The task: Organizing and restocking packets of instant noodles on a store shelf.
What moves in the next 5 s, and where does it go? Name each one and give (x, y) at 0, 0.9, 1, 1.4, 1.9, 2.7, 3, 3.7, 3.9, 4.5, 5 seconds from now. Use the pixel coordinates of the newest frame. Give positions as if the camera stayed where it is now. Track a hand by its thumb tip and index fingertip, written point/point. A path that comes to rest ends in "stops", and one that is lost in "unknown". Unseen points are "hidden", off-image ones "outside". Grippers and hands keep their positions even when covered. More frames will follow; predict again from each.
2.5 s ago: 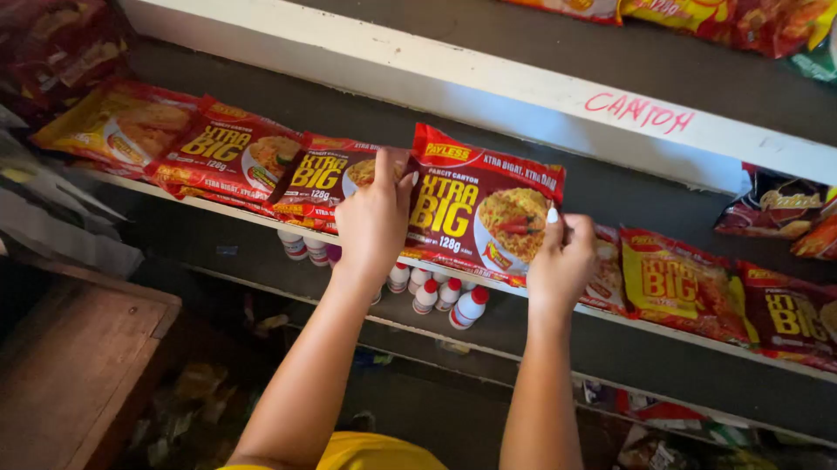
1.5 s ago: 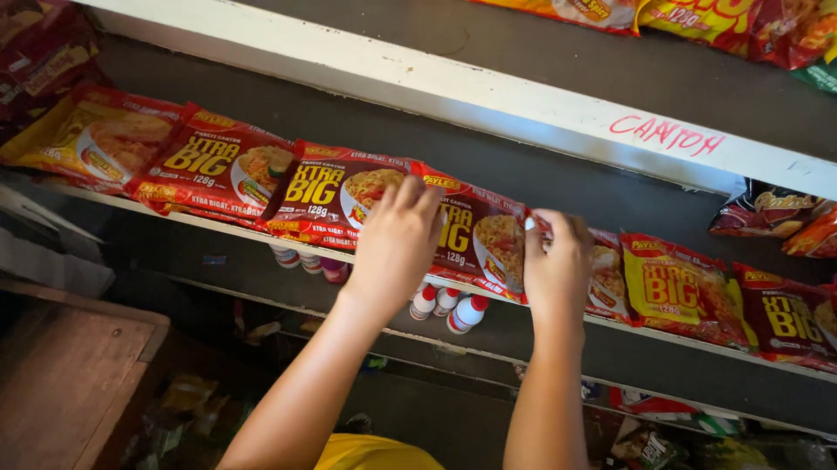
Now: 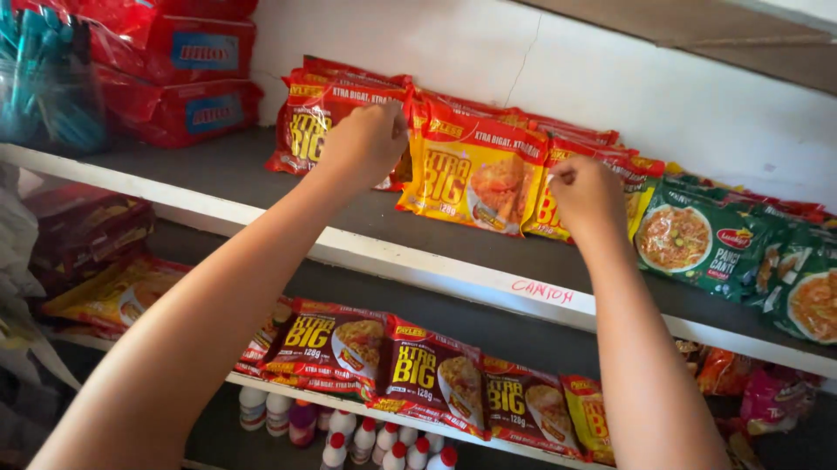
yellow Xtra Big noodle packet: (471, 167) (477, 147) (477, 143) (462, 140) (528, 191) (696, 362) (707, 406) (653, 409) (620, 407) (574, 405) (589, 430)
left hand: (403, 133)/(396, 131) (405, 119)/(396, 109) (404, 113)/(394, 102) (388, 115)/(373, 106) (441, 176)/(429, 166) (581, 346)/(572, 336) (593, 387)/(584, 379) (565, 383)/(557, 380) (551, 378)/(541, 373) (505, 380)/(506, 370) (552, 398)/(542, 375)
right hand: (553, 174)/(555, 171) (550, 168)/(563, 167) (552, 163)/(560, 162) (539, 164)/(549, 157) (614, 211)/(623, 206) (796, 378)/(805, 380) (800, 418)/(811, 418) (722, 413)/(729, 414) (683, 407)/(686, 404) (633, 405)/(639, 405) (643, 413)/(648, 410)

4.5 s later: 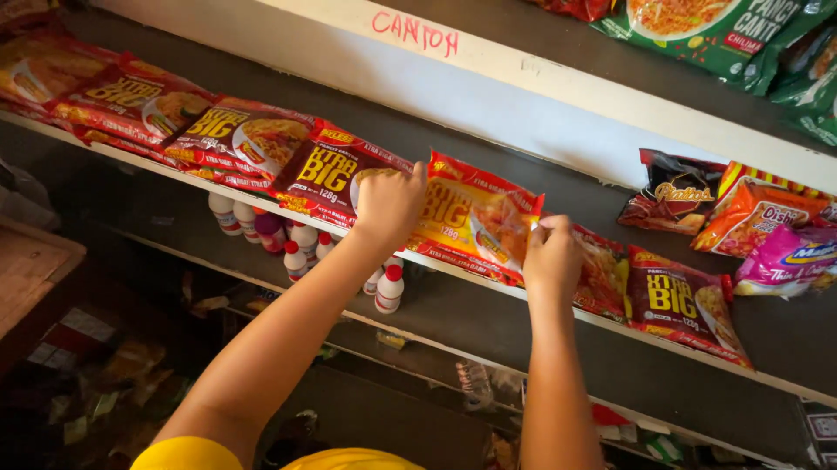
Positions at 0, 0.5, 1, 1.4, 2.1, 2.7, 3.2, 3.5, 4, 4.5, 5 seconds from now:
yellow Xtra Big noodle packet: (473, 215) (465, 226) (459, 236) stops
chili cheese Xtra Big noodle packet: outside outside outside outside outside outside (572, 67) (491, 200) (554, 262) (580, 250) (571, 262)
left hand: (410, 189)/(411, 179) (435, 196)/(429, 175) (437, 177)/(436, 157) outside outside outside (361, 37)/(366, 27) (326, 162)/(328, 153) (464, 220)/(461, 213) (520, 208)/(507, 194) (516, 224)/(510, 206)
right hand: (540, 224)/(548, 224) (530, 220)/(537, 218) (511, 219)/(515, 212) (677, 10)/outside (582, 26)/(598, 7) outside (683, 119)/(671, 108) (624, 256)/(602, 263) (652, 305)/(647, 303) (669, 261)/(667, 258) (640, 265)/(639, 267)

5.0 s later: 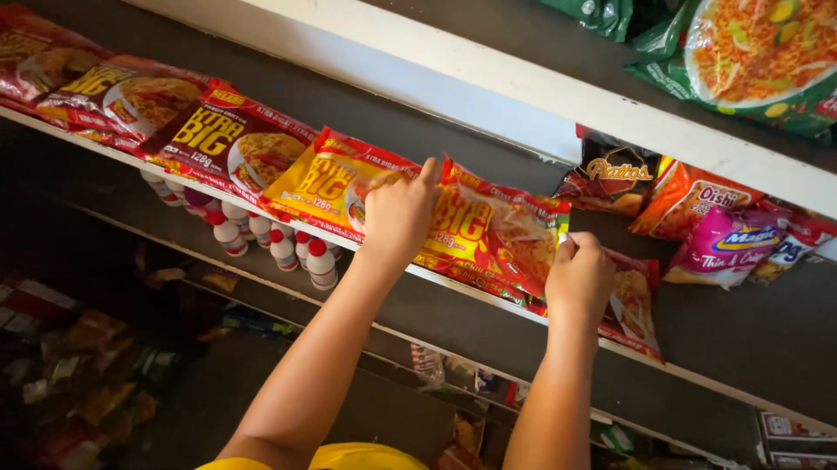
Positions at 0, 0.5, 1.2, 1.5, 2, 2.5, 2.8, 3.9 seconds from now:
chili cheese Xtra Big noodle packet: (497, 232) (493, 236) (462, 222) stops
yellow Xtra Big noodle packet: outside outside outside outside outside outside outside (482, 19)
left hand: (436, 191)/(429, 171) (428, 193)/(431, 180) (373, 165)/(369, 151) (156, 21)/(144, 1) outside outside outside outside
right hand: (567, 236)/(568, 238) (563, 244)/(566, 248) (503, 190)/(504, 181) (398, 104)/(393, 94) outside outside outside (722, 126)/(695, 122)

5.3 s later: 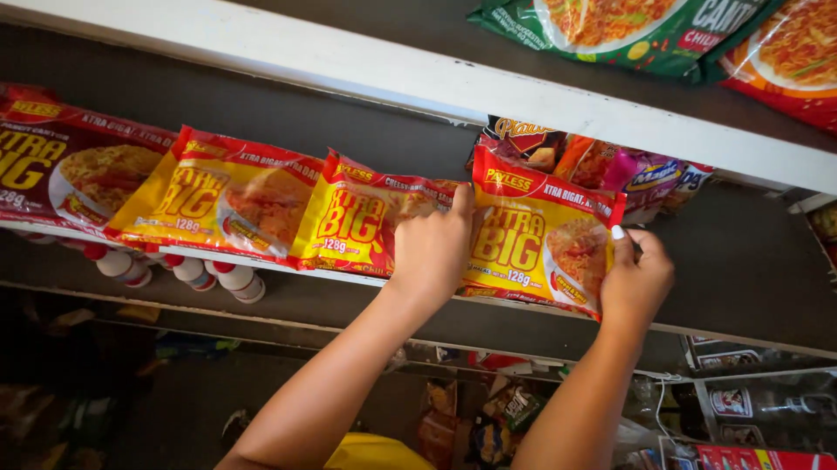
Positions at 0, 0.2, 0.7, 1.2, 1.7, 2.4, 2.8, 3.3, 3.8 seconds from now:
yellow Xtra Big noodle packet: (539, 238) (537, 238) (527, 250) (536, 251) (536, 251) (536, 251) hidden hidden hidden
left hand: (480, 214)/(458, 206) (476, 218)/(457, 205) (460, 222)/(448, 206) (458, 202)/(446, 189) (314, 227)/(294, 207) outside outside outside unknown
right hand: (621, 233)/(621, 236) (615, 234)/(618, 236) (602, 241)/(605, 242) (636, 242)/(631, 251) (544, 208)/(530, 212) outside outside outside unknown

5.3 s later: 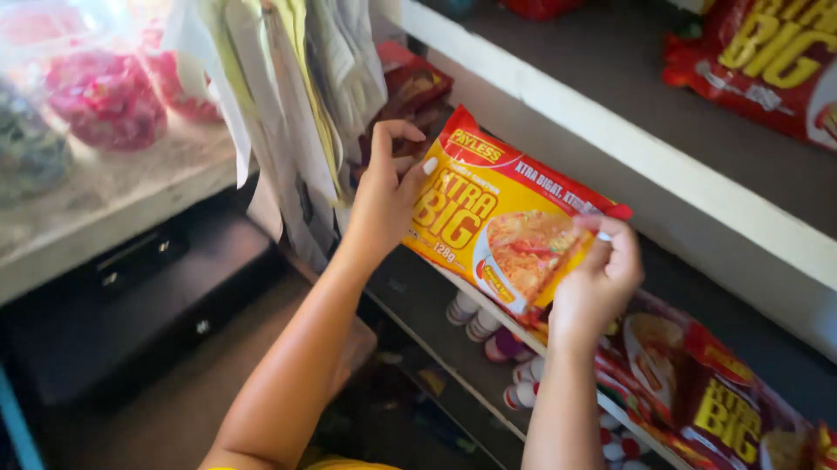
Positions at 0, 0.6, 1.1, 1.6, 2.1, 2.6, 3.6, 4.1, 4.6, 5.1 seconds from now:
yellow Xtra Big noodle packet: (504, 222) (443, 183) (445, 195) (433, 169) (406, 178) stops
red Xtra Big noodle packet: (772, 59) (772, 59) (772, 59) (772, 59) (772, 59) (772, 59) outside outside (585, 295) (531, 256)
left hand: (426, 161)/(411, 139) (374, 160)/(392, 134) (386, 169)/(398, 144) (413, 151)/(412, 134) (516, 161)/(523, 142) (741, 24)/outside (728, 7)/outside (694, 94)/(701, 76) (448, 217)/(444, 223) (457, 196)/(454, 193)
right hand: (602, 238)/(583, 228) (487, 208)/(502, 160) (488, 216)/(494, 185) (500, 205)/(512, 176) (596, 250)/(594, 224) outside outside outside (687, 336)/(689, 334) (605, 294)/(608, 291)

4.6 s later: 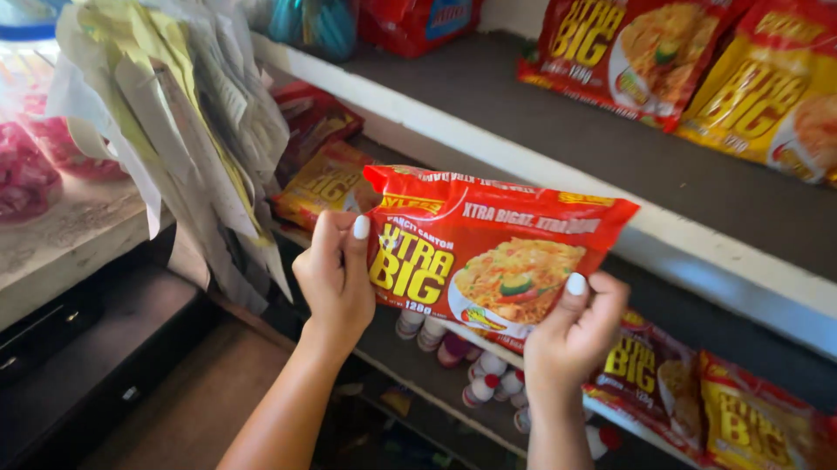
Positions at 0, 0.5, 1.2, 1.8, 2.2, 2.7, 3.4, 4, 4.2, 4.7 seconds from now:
red Xtra Big noodle packet: (484, 258) (462, 248) (459, 229) (429, 261) stops
yellow Xtra Big noodle packet: (772, 91) (772, 91) (772, 91) (772, 91) (772, 91) (772, 91) (712, 86) outside outside (806, 312)
left hand: (361, 219)/(361, 226) (378, 205)/(375, 203) (395, 188)/(388, 174) (430, 245)/(423, 202) (446, 242)/(437, 216) (675, 41)/outside (635, 54)/(631, 45) outside outside (628, 340)/(618, 322)
right hand: (578, 278)/(583, 277) (524, 265)/(527, 262) (522, 245)/(527, 247) (463, 249)/(484, 219) (483, 273)/(495, 249) outside (804, 111)/(794, 128) outside outside outside

